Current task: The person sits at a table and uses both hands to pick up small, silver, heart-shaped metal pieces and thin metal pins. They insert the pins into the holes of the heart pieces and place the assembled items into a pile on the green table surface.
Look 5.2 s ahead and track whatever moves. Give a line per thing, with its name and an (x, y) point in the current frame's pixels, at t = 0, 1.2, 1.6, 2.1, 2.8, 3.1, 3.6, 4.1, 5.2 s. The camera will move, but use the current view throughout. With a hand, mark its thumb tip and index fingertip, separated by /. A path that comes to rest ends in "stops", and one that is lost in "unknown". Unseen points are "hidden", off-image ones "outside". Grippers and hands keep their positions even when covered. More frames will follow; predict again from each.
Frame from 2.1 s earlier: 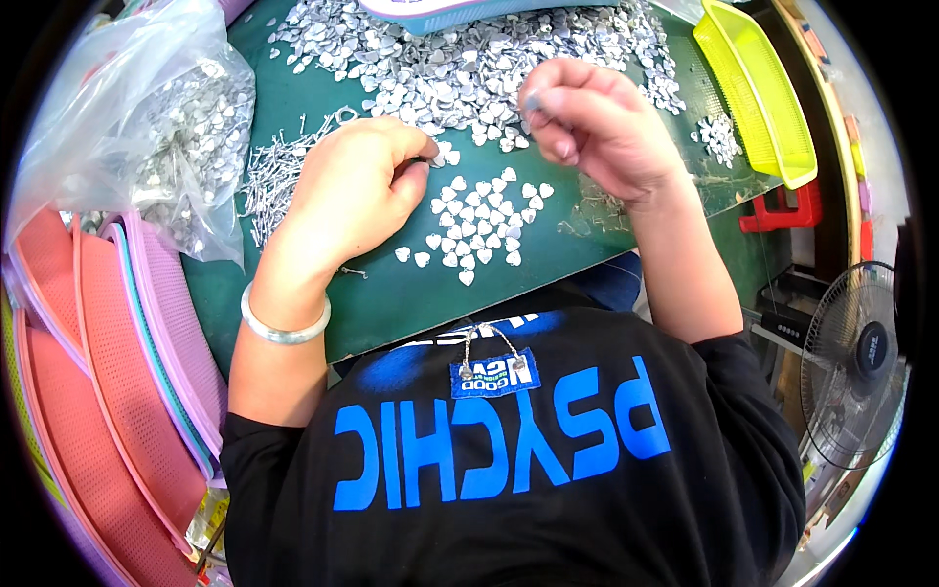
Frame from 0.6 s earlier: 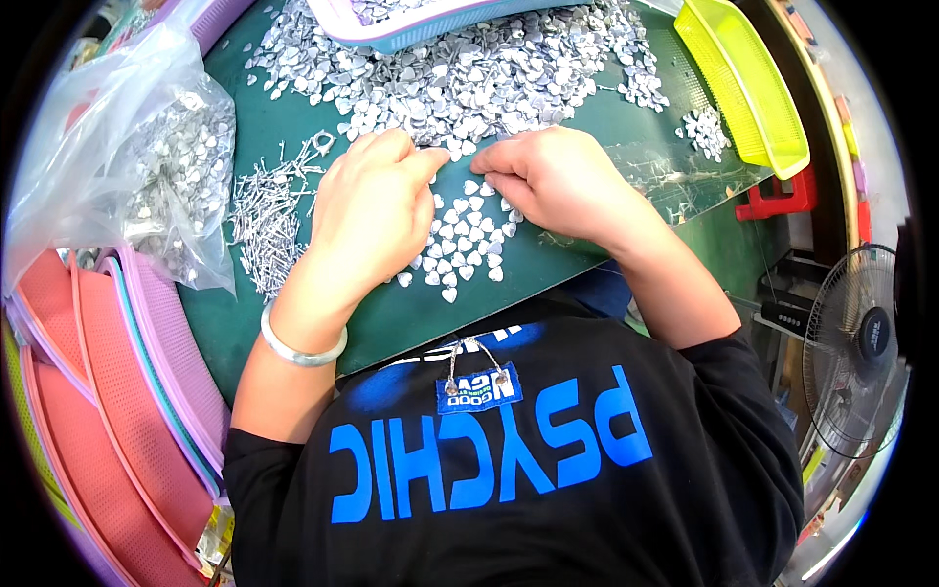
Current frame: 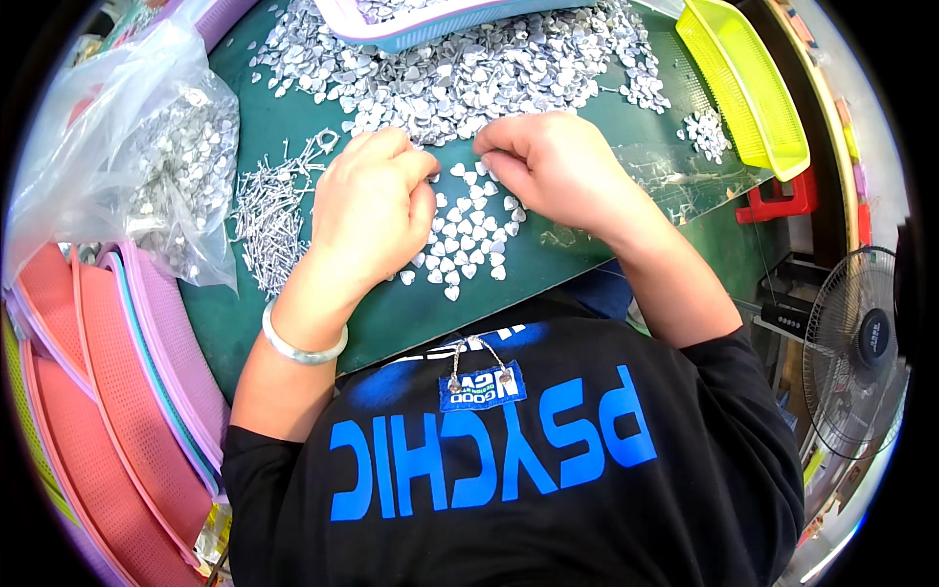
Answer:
left hand: (419, 185)/(429, 176) (438, 191)/(475, 170) (425, 190)/(463, 167) (426, 197)/(463, 177) (458, 203)/(492, 188) (465, 202)/(507, 172) (468, 207)/(512, 191) (491, 171)/(488, 160) (467, 179)/(500, 165)
right hand: (488, 165)/(484, 164) (529, 183)/(527, 178) (603, 32)/(582, 25) outside (544, 174)/(544, 173) (564, 154)/(552, 143) (559, 163)/(536, 147) (528, 182)/(528, 175) (554, 175)/(537, 173)

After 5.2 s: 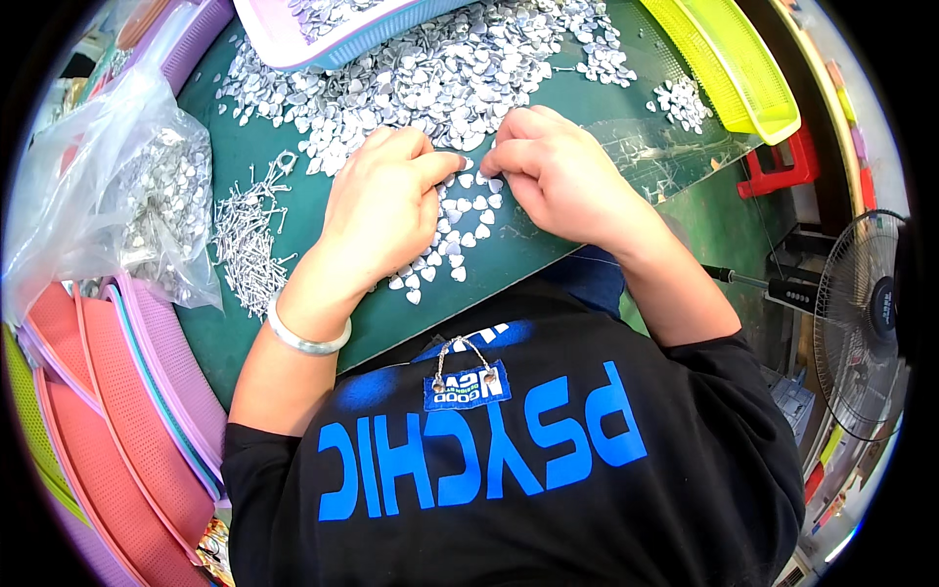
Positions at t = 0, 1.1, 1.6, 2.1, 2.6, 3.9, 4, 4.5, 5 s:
left hand: (423, 181)/(454, 163) (412, 187)/(455, 157) (423, 194)/(469, 171) (415, 178)/(460, 150) (426, 183)/(464, 162) (441, 168)/(464, 153) (447, 164)/(464, 150) (449, 164)/(457, 149) (466, 155)/(461, 149)
right hand: (513, 165)/(494, 165) (557, 151)/(530, 144) (535, 149)/(516, 139) (522, 181)/(515, 172) (539, 141)/(518, 132) (504, 156)/(502, 148) (503, 157)/(501, 149) (490, 163)/(496, 155) (527, 139)/(515, 135)

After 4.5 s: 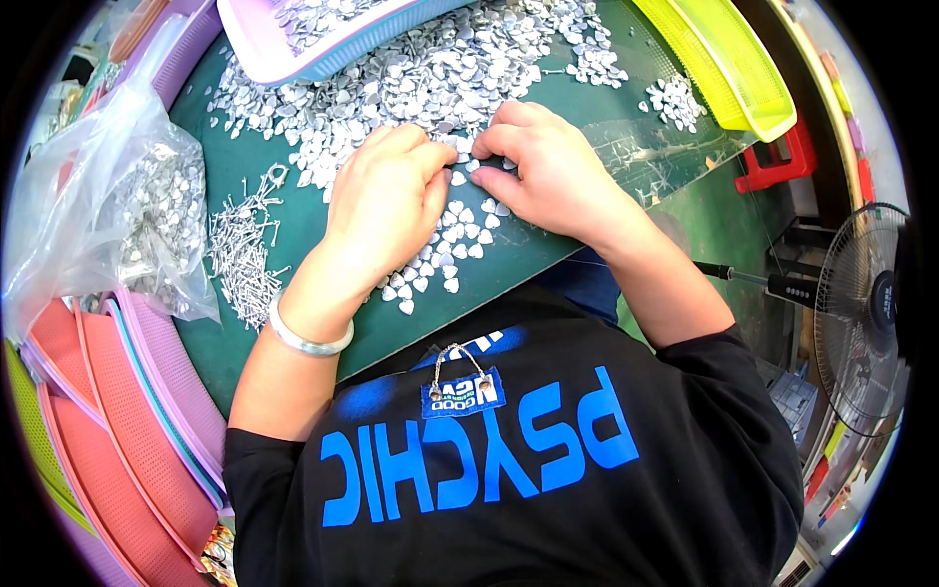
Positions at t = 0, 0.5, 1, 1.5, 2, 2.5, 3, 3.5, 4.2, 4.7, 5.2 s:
left hand: (439, 172)/(447, 156) (456, 163)/(451, 157) (445, 167)/(438, 167) (425, 174)/(431, 164) (430, 187)/(432, 174) (428, 194)/(428, 189) (425, 180)/(446, 160) (422, 174)/(437, 159) (436, 155)/(435, 147) (422, 179)/(433, 163) (407, 175)/(430, 158)
right hand: (481, 169)/(487, 161) (517, 144)/(505, 141) (518, 159)/(502, 153) (501, 171)/(480, 165) (485, 160)/(474, 147) (479, 171)/(476, 173) (490, 164)/(484, 156) (479, 152)/(476, 139) (467, 155)/(470, 148) (473, 161)/(473, 162) (462, 148)/(464, 142)

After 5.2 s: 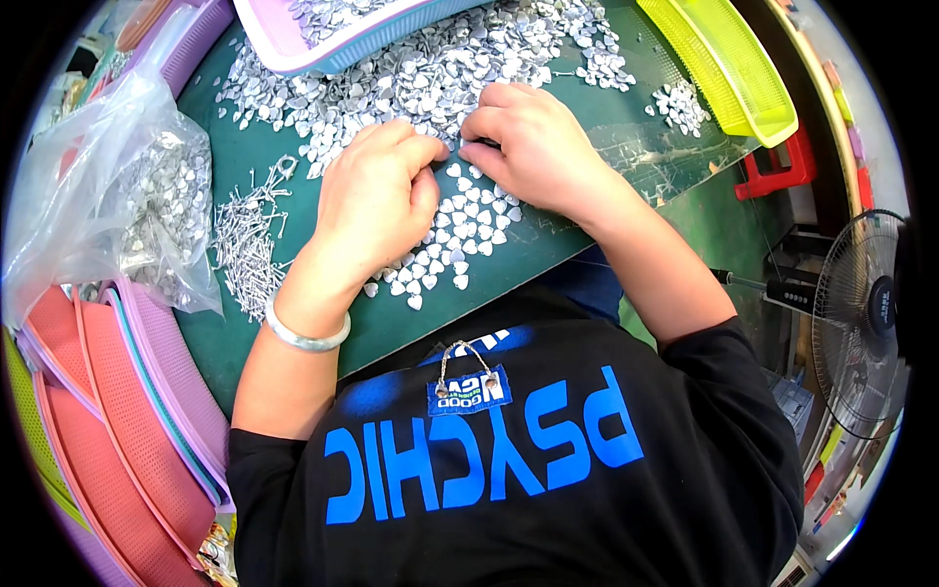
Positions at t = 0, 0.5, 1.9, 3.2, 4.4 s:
left hand: (418, 171)/(441, 155) (425, 169)/(451, 152) (425, 168)/(425, 164) (403, 181)/(414, 169) (407, 157)/(409, 158)
right hand: (472, 147)/(475, 141) (520, 148)/(505, 143) (524, 139)/(515, 130) (508, 151)/(502, 138) (499, 154)/(497, 146)

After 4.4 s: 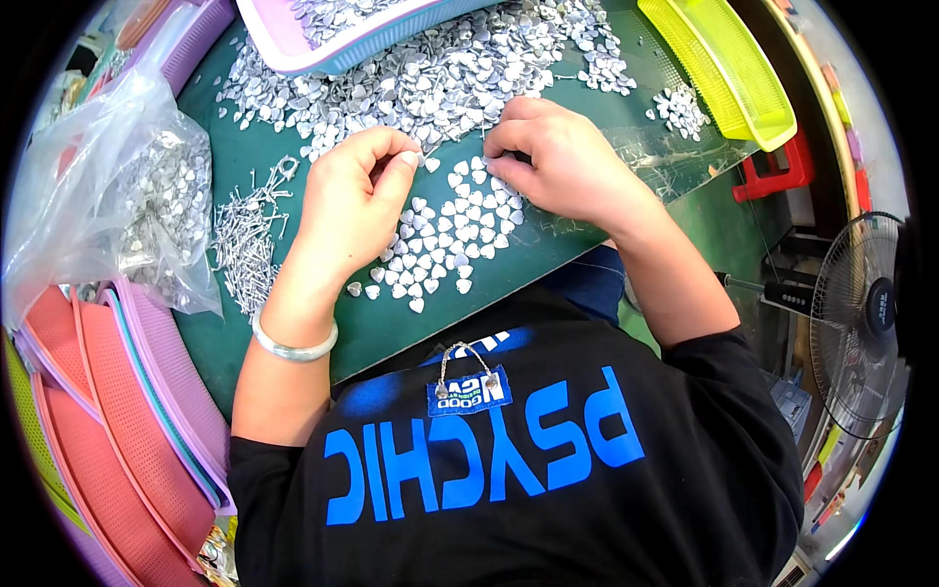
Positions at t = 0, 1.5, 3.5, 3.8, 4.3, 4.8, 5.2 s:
left hand: (409, 158)/(411, 159) (369, 207)/(371, 186) (355, 209)/(361, 191) (363, 209)/(368, 188) (381, 201)/(379, 192) (380, 203)/(377, 190) (372, 189)/(375, 186)
right hand: (501, 156)/(498, 148) (424, 185)/(419, 188) (411, 185)/(406, 183) (412, 192)/(412, 188) (414, 174)/(412, 170) (417, 178)/(414, 170) (393, 180)/(393, 180)

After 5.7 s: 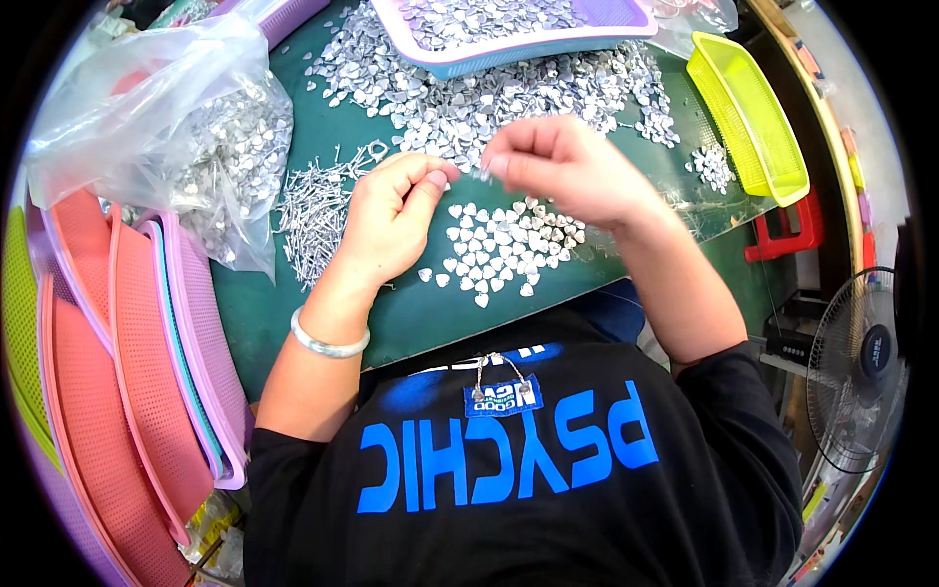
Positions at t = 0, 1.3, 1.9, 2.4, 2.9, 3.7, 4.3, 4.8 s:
silver heart piece: hidden hidden hidden hidden hidden hidden (398, 163) (428, 178)
left hand: (436, 176)/(448, 174) (404, 185)/(415, 178) (407, 190)/(409, 181) (422, 197)/(419, 184) (430, 195)/(426, 180) (423, 188)/(415, 187) (377, 149)/(388, 148) (428, 187)/(434, 173)
right hand: (489, 160)/(483, 163) (460, 174)/(461, 172) (547, 11)/outside (473, 173)/(469, 167) (472, 185)/(473, 183) (485, 182)/(477, 180) (487, 181)/(485, 179) (497, 194)/(501, 192)

